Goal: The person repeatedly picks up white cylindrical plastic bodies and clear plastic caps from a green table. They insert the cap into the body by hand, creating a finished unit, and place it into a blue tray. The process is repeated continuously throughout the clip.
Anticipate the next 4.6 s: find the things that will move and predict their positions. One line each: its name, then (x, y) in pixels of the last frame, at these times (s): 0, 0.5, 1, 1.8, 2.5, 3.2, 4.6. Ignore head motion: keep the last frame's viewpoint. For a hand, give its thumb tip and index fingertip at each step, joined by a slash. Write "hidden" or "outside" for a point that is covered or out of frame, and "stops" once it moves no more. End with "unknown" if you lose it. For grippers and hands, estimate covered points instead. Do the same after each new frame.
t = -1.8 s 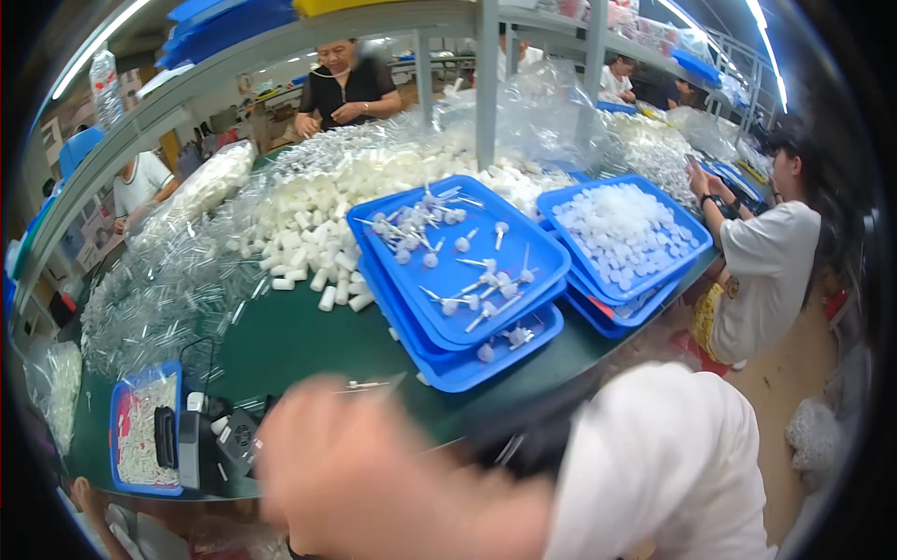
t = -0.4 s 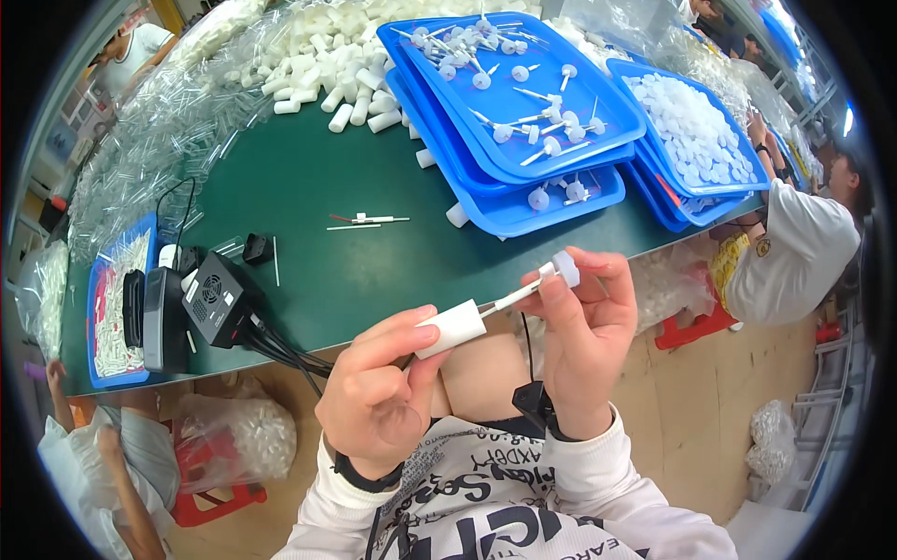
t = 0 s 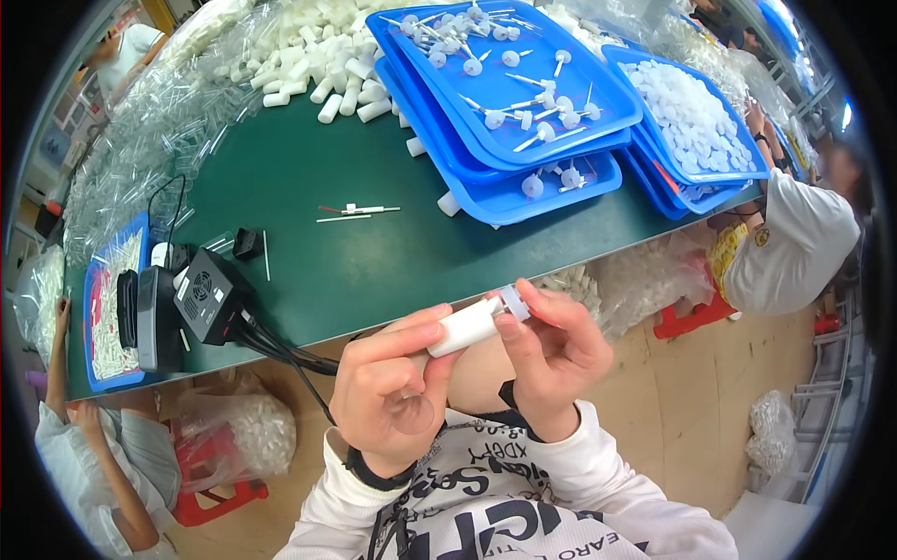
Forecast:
white foam cylinder: (464, 328) (466, 336) (474, 331) (526, 318) (516, 328) (495, 326) (449, 346)
translucent cap with stem and red wire: (513, 304) (522, 330) (515, 329) (565, 312) (546, 315) (531, 317) (447, 321)
clear plastic tube: hidden (397, 377) (403, 366) (424, 353) (475, 343) (475, 333) (450, 351)
left hand: (453, 342)/(415, 376) (449, 351)/(397, 355) (461, 349)/(410, 348) (447, 344)/(433, 333) (482, 362)/(481, 322) (476, 356)/(469, 318) (440, 334)/(467, 335)
right hand: (489, 325)/(518, 287) (514, 355)/(533, 324) (505, 352)/(512, 312) (547, 331)/(552, 288) (532, 338)/(539, 322) (540, 328)/(538, 291) (495, 332)/(488, 341)

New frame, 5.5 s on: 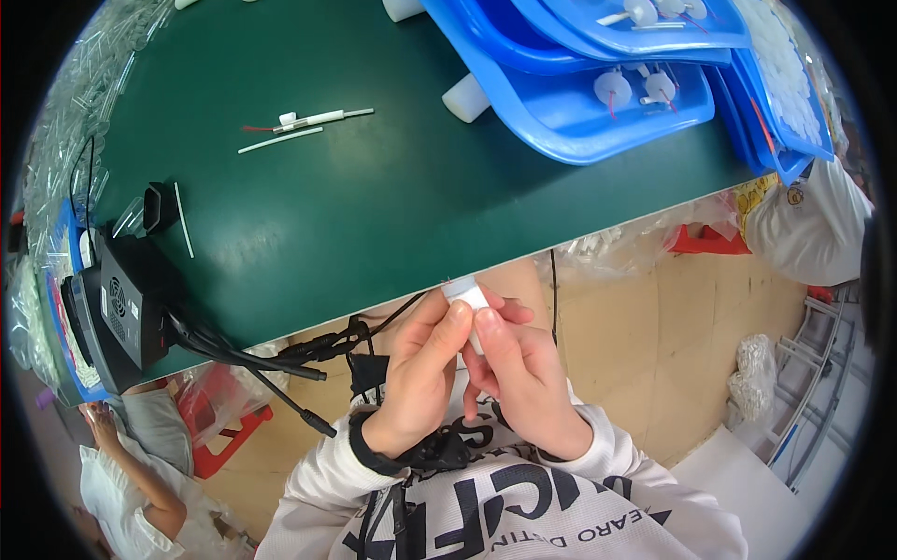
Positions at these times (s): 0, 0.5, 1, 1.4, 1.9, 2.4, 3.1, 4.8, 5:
white foam cylinder: (472, 304) (469, 326) (459, 322) (461, 319) (454, 326) (481, 410) (497, 484) (495, 446) (502, 461)
translucent cap with stem and red wire: (460, 287) (463, 308) (457, 297) (455, 297) (452, 289) (501, 385) (546, 470) (528, 441) (531, 455)
clear plastic tube: (472, 309) (468, 334) (456, 335) (461, 331) (453, 333) (478, 414) (497, 484) (495, 446) (502, 461)
left hand: (452, 304)/(498, 305) (443, 312)/(483, 317) (433, 310)/(469, 319) (438, 310)/(473, 306) (438, 302)/(470, 314) (474, 408)/(510, 374) (518, 492)/(514, 460) (513, 460)/(506, 422) (516, 469)/(502, 436)
right hand: (488, 318)/(470, 379) (480, 325)/(449, 377) (470, 324)/(442, 385) (469, 323)/(454, 385) (477, 311)/(450, 380) (539, 413)/(537, 358) (551, 474)/(554, 466) (523, 454)/(527, 421) (518, 469)/(527, 445)

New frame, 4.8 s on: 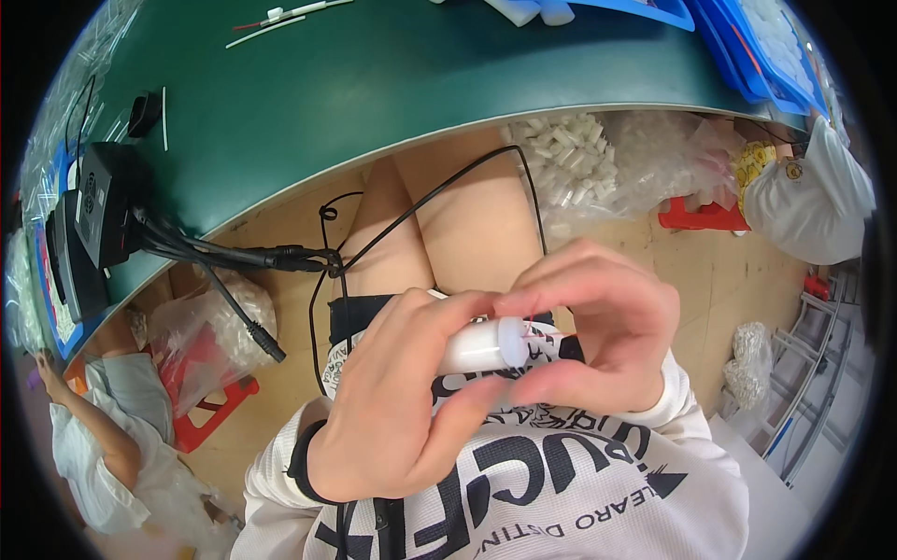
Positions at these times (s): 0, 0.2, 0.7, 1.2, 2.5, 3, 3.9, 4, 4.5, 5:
white foam cylinder: (471, 347) (481, 374) (480, 361) (484, 363) (472, 326) (479, 289) hidden hidden hidden hidden
translucent cap with stem and red wire: (514, 342) (520, 365) (519, 352) (509, 356) (490, 314) (528, 282) hidden hidden hidden hidden
clear plastic tube: (471, 347) (481, 374) (480, 361) (484, 363) (472, 326) (475, 290) hidden hidden hidden hidden
left hand: (497, 378)/(486, 317) (501, 393)/(481, 341) (504, 383)/(470, 318) (504, 363)/(459, 325) (481, 346)/(476, 305) (488, 312)/(443, 253) (231, 337)/(183, 192) (130, 46)/(140, 30) outside outside
right hand: (508, 359)/(511, 301) (503, 385)/(513, 336) (499, 392)/(508, 301) (493, 381)/(485, 314) (517, 373)/(508, 304) (506, 312)/(527, 243) (607, 155)/(614, 143) (593, 162)/(600, 150) (596, 210)/(596, 198) (759, 123)/(746, 112)

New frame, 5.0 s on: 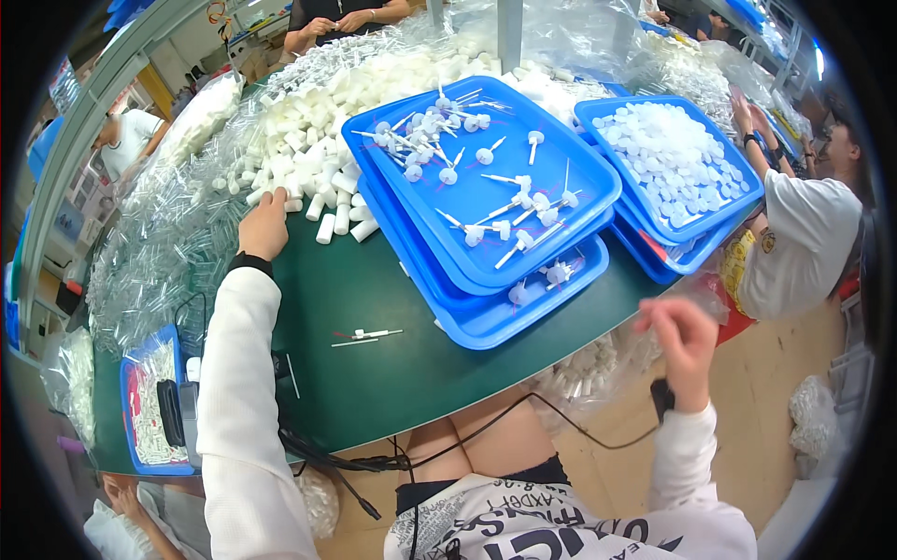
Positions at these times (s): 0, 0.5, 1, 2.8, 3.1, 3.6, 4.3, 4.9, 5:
white foam cylinder: hidden (273, 196) (416, 456) (490, 436) (484, 431) (488, 432) (512, 420) (498, 423) (502, 423)
translucent cap with stem and red wire: (524, 182) (521, 166) (522, 436) (519, 402) (511, 401) (513, 414) (547, 410) (534, 409) (537, 410)
clear plastic tube: hidden hidden (370, 480) (450, 474) (449, 469) (447, 471) (451, 445) stops
left hand: (278, 221)/(280, 200) (269, 184)/(272, 183) (424, 478)/(410, 428) (501, 451)/(483, 423) (485, 441)/(468, 420) (489, 445)/(477, 422) (479, 446)/(461, 389) (471, 453)/(462, 406) (473, 449)/(471, 412)
right hand: (656, 313)/(646, 310) (524, 164)/(532, 156) (516, 438)/(504, 437) (523, 421)/(532, 403) (520, 425)/(526, 409) (519, 432)/(526, 420) (531, 425)/(527, 400) (513, 427)/(512, 402) (516, 427)/(516, 404)

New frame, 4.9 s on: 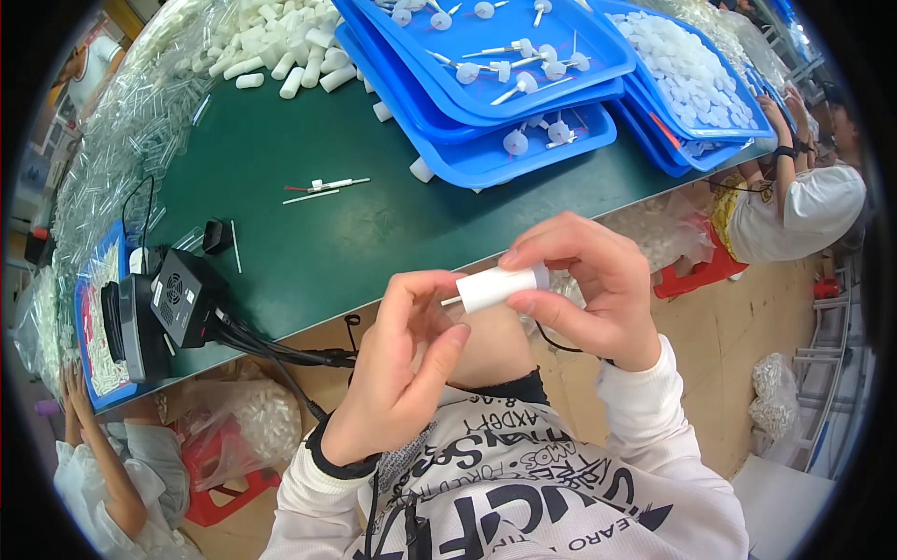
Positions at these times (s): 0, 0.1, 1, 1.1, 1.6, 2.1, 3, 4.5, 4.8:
white foam cylinder: (495, 288) (500, 289) (486, 316) (473, 316) (472, 349) (489, 363) (479, 360) (470, 342) (486, 362)
translucent cap with stem and red wire: (540, 277) (544, 278) (526, 303) (513, 300) (512, 338) (512, 353) (497, 341) (504, 332) (516, 347)
clear plastic tube: (425, 330) (430, 321) (458, 327) (454, 325) (468, 351) (485, 366) (479, 360) (467, 343) (484, 363)
left hand: (453, 338)/(444, 271) (456, 331)/(456, 278) (457, 347)/(460, 304) (459, 345)/(450, 300) (489, 367)/(472, 328) (491, 369)/(485, 336) (488, 375)/(477, 336) (464, 358)/(476, 323) (474, 382)/(472, 361)
right hand: (514, 297)/(515, 260) (519, 297)/(520, 263) (522, 322)/(515, 276) (580, 304)/(593, 239) (523, 361)/(523, 323) (521, 362)/(522, 336) (516, 352)/(504, 331) (504, 351)/(515, 298) (495, 379)/(519, 328)

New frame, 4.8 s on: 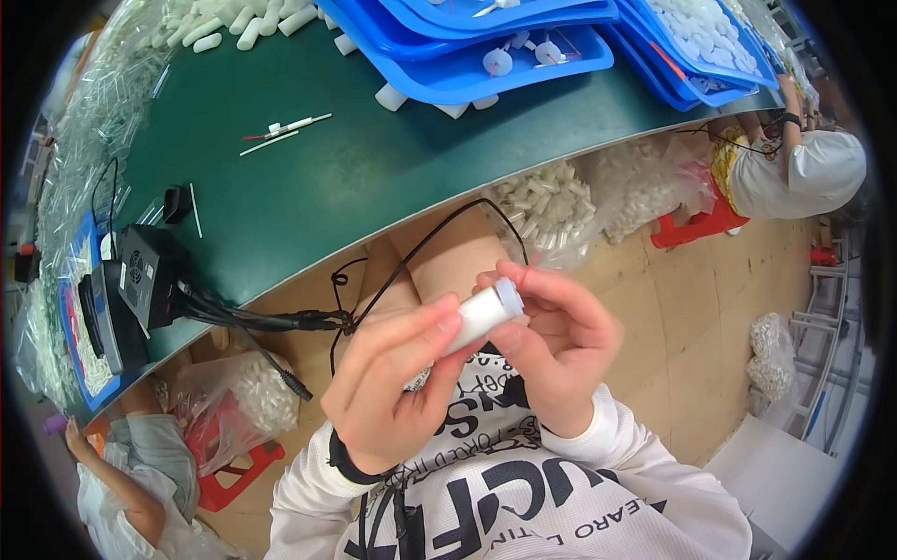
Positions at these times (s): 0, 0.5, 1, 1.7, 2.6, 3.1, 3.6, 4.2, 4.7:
white foam cylinder: (474, 316) (481, 310) (483, 274) hidden hidden hidden hidden hidden hidden
translucent cap with stem and red wire: (509, 297) (507, 298) (498, 262) hidden hidden hidden hidden hidden hidden
clear plastic tube: (471, 318) (481, 310) (483, 274) hidden hidden hidden hidden hidden hidden
clear plastic tube: hidden hidden hidden hidden hidden (237, 224) (246, 202) (269, 155) (278, 158)
left hand: (461, 340)/(455, 316) (447, 329)/(462, 321) (459, 299)/(464, 284) (195, 243)/(199, 198) (181, 79)/(158, 114) (157, 95)/(151, 95) (156, 84)/(144, 81) (256, 33)/(241, 31) (225, 28)/(211, 20)
right hand: (485, 336)/(511, 273) (477, 340)/(504, 275) (484, 296)/(506, 241) (576, 201)/(583, 186) (542, 234)/(544, 227) (553, 227)/(539, 211) (246, 250)/(219, 218) (292, 218)/(251, 153) outside

